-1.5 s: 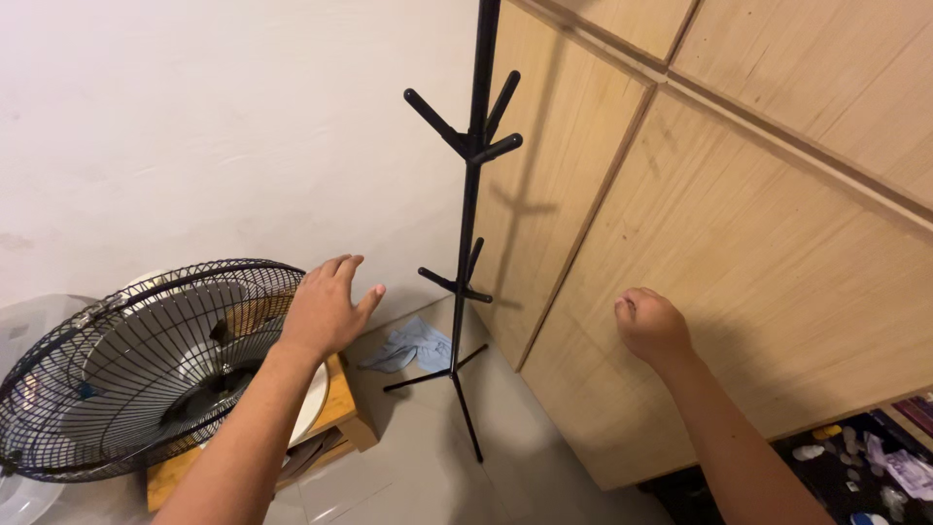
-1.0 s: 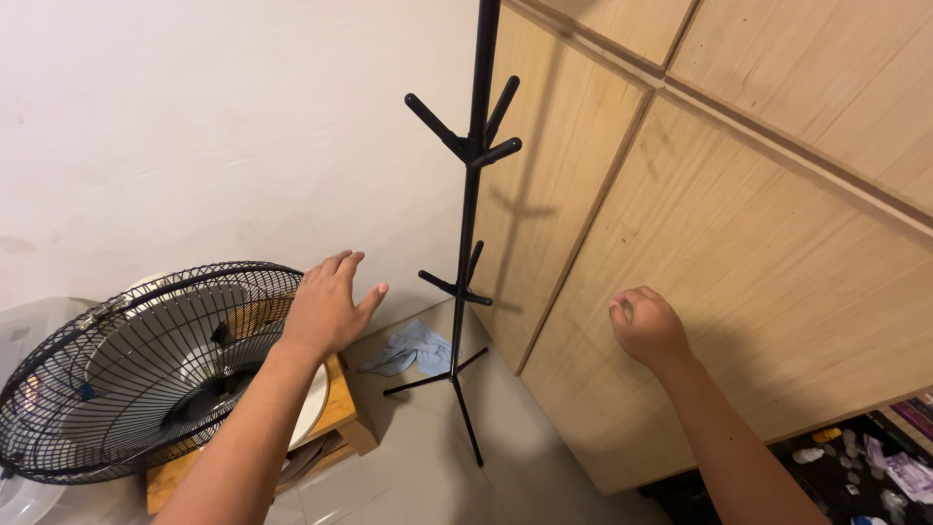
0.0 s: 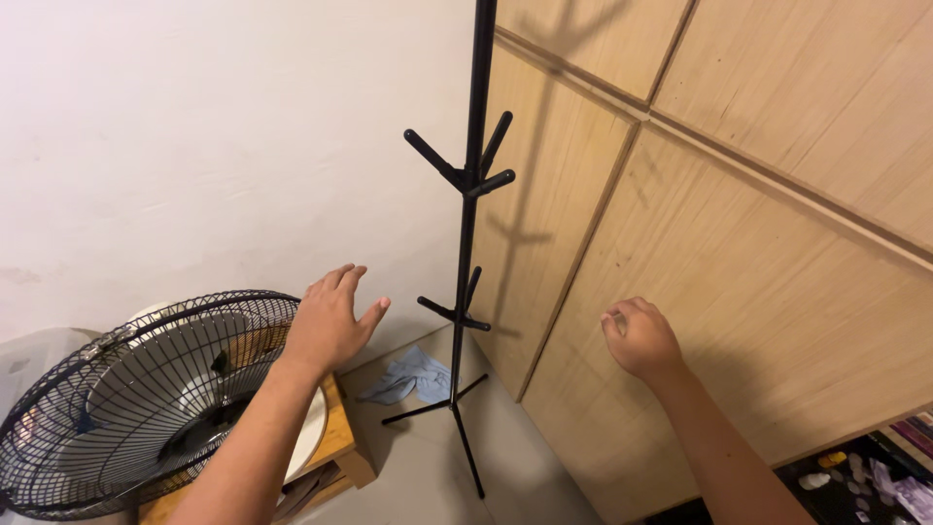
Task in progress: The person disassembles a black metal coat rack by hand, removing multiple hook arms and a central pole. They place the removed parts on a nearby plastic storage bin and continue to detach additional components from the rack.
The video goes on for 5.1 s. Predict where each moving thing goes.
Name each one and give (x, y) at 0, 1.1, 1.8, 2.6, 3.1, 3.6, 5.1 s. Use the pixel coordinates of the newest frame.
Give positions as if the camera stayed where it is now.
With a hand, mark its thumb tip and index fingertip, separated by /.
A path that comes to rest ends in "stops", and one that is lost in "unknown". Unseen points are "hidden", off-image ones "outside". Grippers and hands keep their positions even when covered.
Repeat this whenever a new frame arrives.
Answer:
black coat rack hook hub: hidden outside outside outside outside outside (596, 21)
left hand: (385, 301)/(360, 267) (405, 106)/(373, 70) outside outside outside outside (471, 37)/outside
right hand: (607, 317)/(612, 314) (543, 15)/outside outside outside outside outside outside/(578, 1)

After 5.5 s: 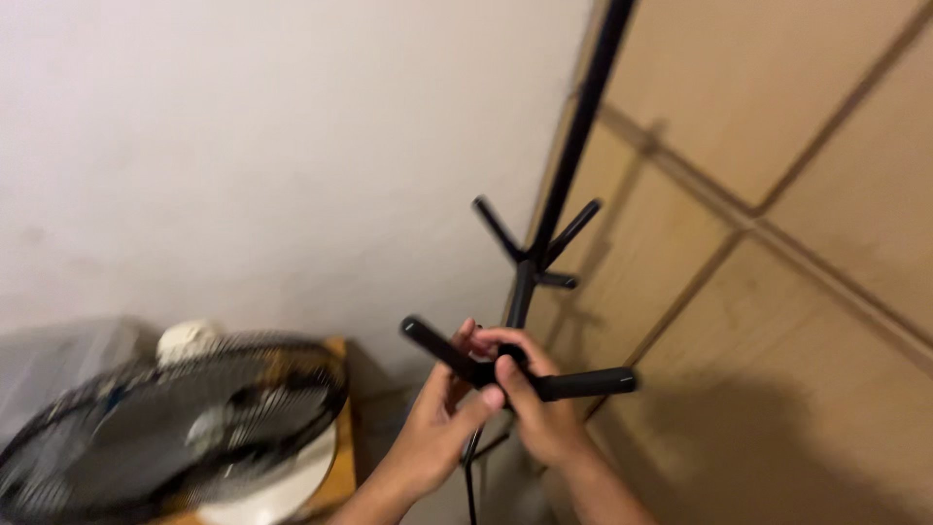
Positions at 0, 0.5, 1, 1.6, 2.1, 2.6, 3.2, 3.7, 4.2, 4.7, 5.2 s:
black coat rack hook hub: (503, 370) (363, 517) outside outside outside outside outside outside outside outside outside
black hook arm rod: (590, 384) (432, 493) outside outside outside outside outside outside outside outside outside
black hook arm rod: (434, 343) (336, 485) outside outside outside outside outside outside outside outside outside
left hand: (500, 387)/(470, 321) (376, 480)/(373, 478) outside outside outside outside outside outside outside outside outside
right hand: (502, 358)/(483, 340) (430, 506)/(449, 439) outside outside outside outside outside outside outside outside outside

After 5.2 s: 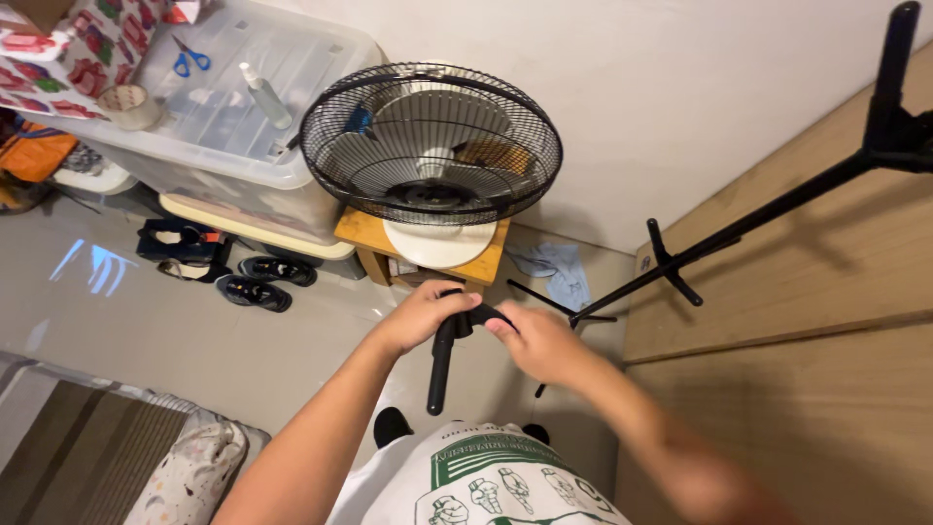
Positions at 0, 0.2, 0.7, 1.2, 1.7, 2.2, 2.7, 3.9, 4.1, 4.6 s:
black coat rack hook hub: (456, 312) (443, 308) (401, 313) (303, 316) (260, 278) (249, 249) (183, 155) (205, 76) (207, 81) (208, 91)
black hook arm rod: (519, 332) (508, 334) (461, 315) (363, 314) (305, 270) (302, 234) (241, 129) (295, 7) (304, 28) (303, 49)
black hook arm rod: (439, 376) (420, 376) (398, 381) (293, 387) (255, 343) (248, 311) (173, 227) (241, 110) stops
left hand: (476, 296)/(471, 317) (466, 301)/(469, 310) (417, 290)/(425, 310) (318, 299)/(325, 312) (273, 251)/(290, 263) (254, 222)/(274, 234) (183, 118)/(213, 136) (189, 48)/(216, 68) (190, 56)/(218, 74) (190, 69)/(215, 85)
right hand: (487, 324)/(499, 325) (495, 318)/(491, 340) (436, 317)/(449, 308) (347, 321)/(367, 323) (289, 278)/(316, 277) (281, 244)/(320, 259) (210, 145)/(252, 141) (318, 22)/(302, 23) (323, 33)/(310, 41) (325, 50)/(310, 60)

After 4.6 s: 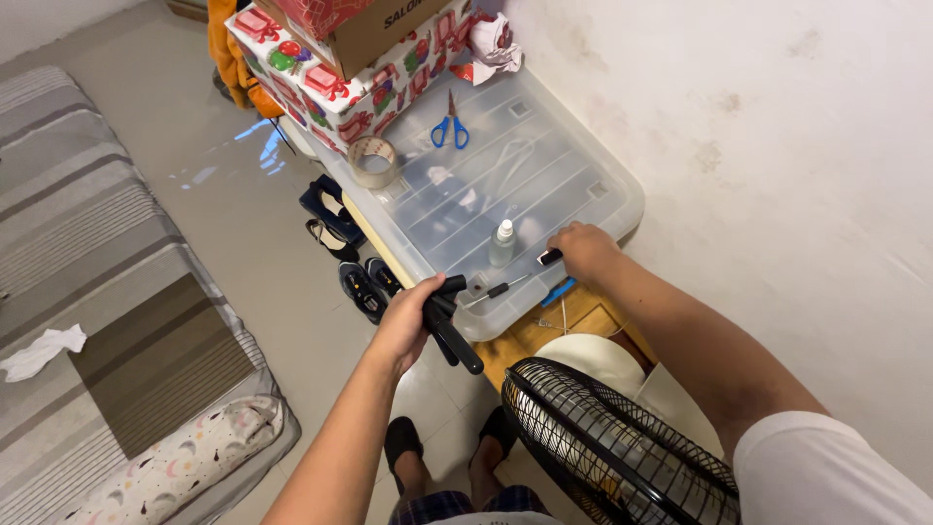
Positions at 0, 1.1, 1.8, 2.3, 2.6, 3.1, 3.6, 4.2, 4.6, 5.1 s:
black coat rack hook hub: (440, 302) (434, 302) (399, 329) (397, 378) (416, 378) (407, 384) (395, 368) (382, 366) (383, 363) (362, 381)
black hook arm rod: (554, 254) (560, 262) (435, 376) stops
black hook arm rod: (461, 347) (465, 347) (431, 433) (427, 470) (439, 451) (430, 473) (429, 436) (419, 433) (414, 440) (410, 441)
left hand: (438, 275)/(450, 293) (428, 278)/(443, 291) (406, 316)/(418, 322) (425, 402)/(424, 395) (438, 381)/(424, 389) (424, 392)/(426, 387) (414, 368)/(405, 386) (400, 363)/(385, 384) (398, 362)/(390, 375) (380, 378)/(391, 386)
right hand: (574, 256)/(553, 252) (577, 248)/(570, 229) (430, 410)/(416, 421) (436, 434)/(414, 464) (440, 434)/(429, 461) (439, 435)/(425, 477) (417, 421)/(416, 458) (406, 418)/(413, 448) (412, 413)/(408, 449) (415, 415)/(409, 459)

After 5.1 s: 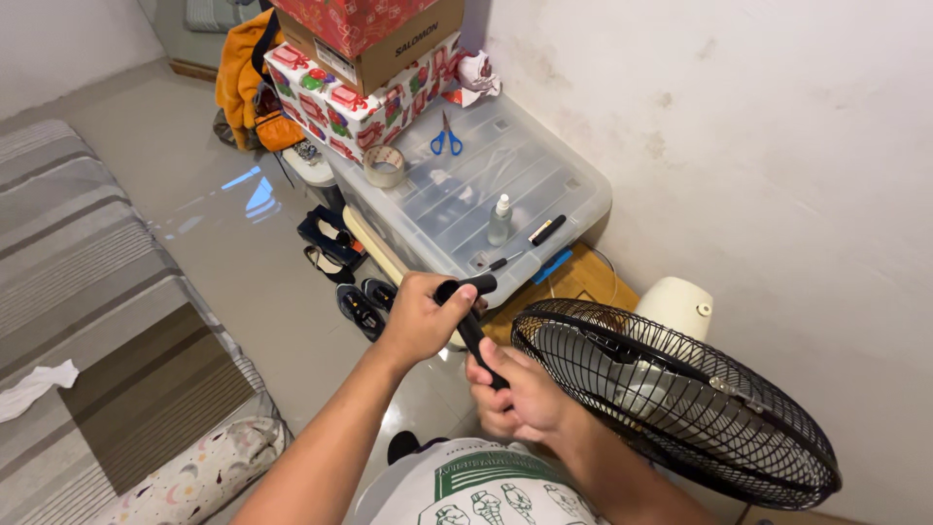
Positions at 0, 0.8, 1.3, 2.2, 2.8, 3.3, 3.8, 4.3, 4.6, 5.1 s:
black coat rack hook hub: (456, 296) (455, 295) (447, 294) (452, 279) (459, 285) (459, 278) (467, 282) (468, 279) (469, 277) (468, 270)
black hook arm rod: (488, 362) (493, 364) (485, 357) (492, 334) (496, 336) (498, 331) (506, 331) (505, 331) (509, 346) (514, 341)
left hand: (475, 287)/(476, 303) (480, 300)/(479, 274) (466, 284)/(451, 307) (465, 267)/(466, 256) (471, 277)/(469, 265) (474, 267)/(479, 255) (481, 277)/(485, 265) (482, 272)/(488, 260) (482, 272)/(491, 255) (480, 263)/(489, 251)
right hand: (490, 339)/(489, 377) (489, 339)/(469, 356) (475, 336)/(461, 353) (479, 328)/(479, 334) (484, 327)/(484, 341) (487, 329)/(491, 335) (496, 325)/(496, 338) (490, 329)/(491, 343) (509, 318)/(492, 346) (515, 311)/(495, 339)

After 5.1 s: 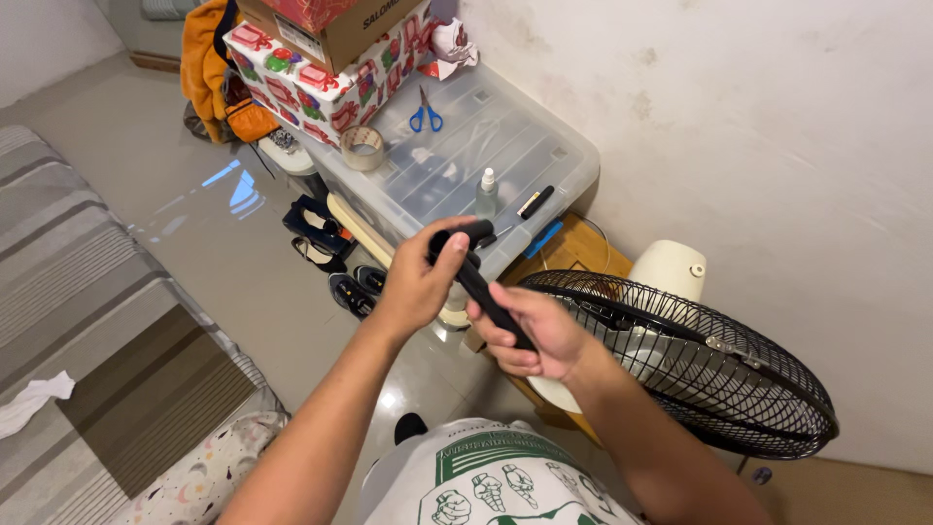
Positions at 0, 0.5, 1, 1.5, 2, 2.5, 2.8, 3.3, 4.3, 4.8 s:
black coat rack hook hub: (452, 246) (454, 247) (455, 250) (454, 252) (455, 253) (454, 254) (457, 252) (459, 248) (460, 265) (437, 269)
black hook arm rod: (503, 316) (501, 317) (499, 320) (497, 324) (497, 323) (498, 323) (497, 308) (524, 316) (584, 184) (544, 203)
left hand: (463, 239)/(473, 226) (463, 237)/(474, 228) (466, 240)/(476, 232) (466, 241)/(476, 233) (470, 243)/(474, 234) (468, 240)/(478, 237) (472, 245)/(469, 241) (469, 225)/(465, 231) (444, 251)/(470, 257) (417, 261)/(423, 254)
right hand: (503, 286)/(483, 315) (500, 290)/(479, 315) (499, 291)/(474, 316) (499, 295)/(473, 317) (494, 298)/(475, 318) (490, 298)/(475, 320) (484, 300)/(480, 311) (505, 306)/(511, 303) (596, 193)/(582, 185) (557, 204)/(542, 201)

